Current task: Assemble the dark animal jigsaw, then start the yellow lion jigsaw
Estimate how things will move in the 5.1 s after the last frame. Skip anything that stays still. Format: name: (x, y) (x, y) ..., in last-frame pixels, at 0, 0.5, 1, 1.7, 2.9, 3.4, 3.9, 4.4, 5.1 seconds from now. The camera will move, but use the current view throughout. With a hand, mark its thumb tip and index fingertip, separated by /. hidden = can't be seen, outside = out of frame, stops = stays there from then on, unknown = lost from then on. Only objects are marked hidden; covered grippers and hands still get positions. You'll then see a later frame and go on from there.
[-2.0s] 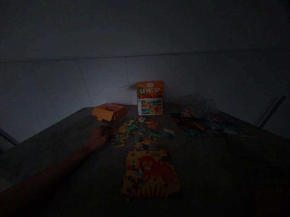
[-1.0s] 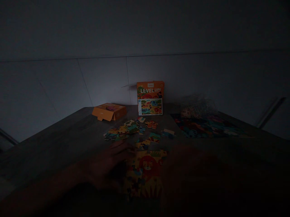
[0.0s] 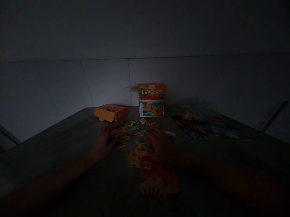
yellow jigsaw piece with green plant: hidden hidden hidden hidden hidden (127, 127) (127, 127) (127, 127) (127, 135)
small yellow and blue jigsaw piece: (142, 146) (142, 145) (140, 145) (140, 140) hidden hidden hidden hidden hidden
left hand: (121, 135)/(120, 130) (128, 164)/(135, 151) (127, 155)/(136, 155) (125, 157)/(136, 145) (129, 160)/(138, 152) (127, 152)/(132, 149) (126, 142)/(126, 135) (122, 137)/(120, 135) (118, 140)/(123, 133)
right hand: (146, 148)/(145, 138) (147, 146)/(144, 137) (148, 140)/(145, 139) (174, 121)/(170, 121) (151, 134)/(147, 131) (140, 134)/(133, 123) (141, 128)/(139, 120) (139, 130)/(135, 123) (136, 139)/(128, 128)

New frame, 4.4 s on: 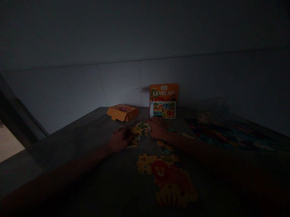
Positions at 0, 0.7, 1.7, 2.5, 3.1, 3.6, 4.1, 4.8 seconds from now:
yellow jigsaw piece with green plant: (138, 130) (140, 135) (146, 179) (147, 191) stops
left hand: (134, 136)/(132, 135) (130, 139)/(134, 133) (132, 189)/(142, 179) (128, 199)/(144, 187) (129, 200)/(142, 188) stops
right hand: (150, 131)/(145, 123) (148, 140)/(140, 128) (154, 164)/(150, 162) (153, 162)/(149, 156) stops

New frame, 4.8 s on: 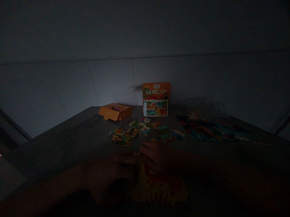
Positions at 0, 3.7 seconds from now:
right hand: (147, 160)/(143, 156) (173, 163)/(164, 152)

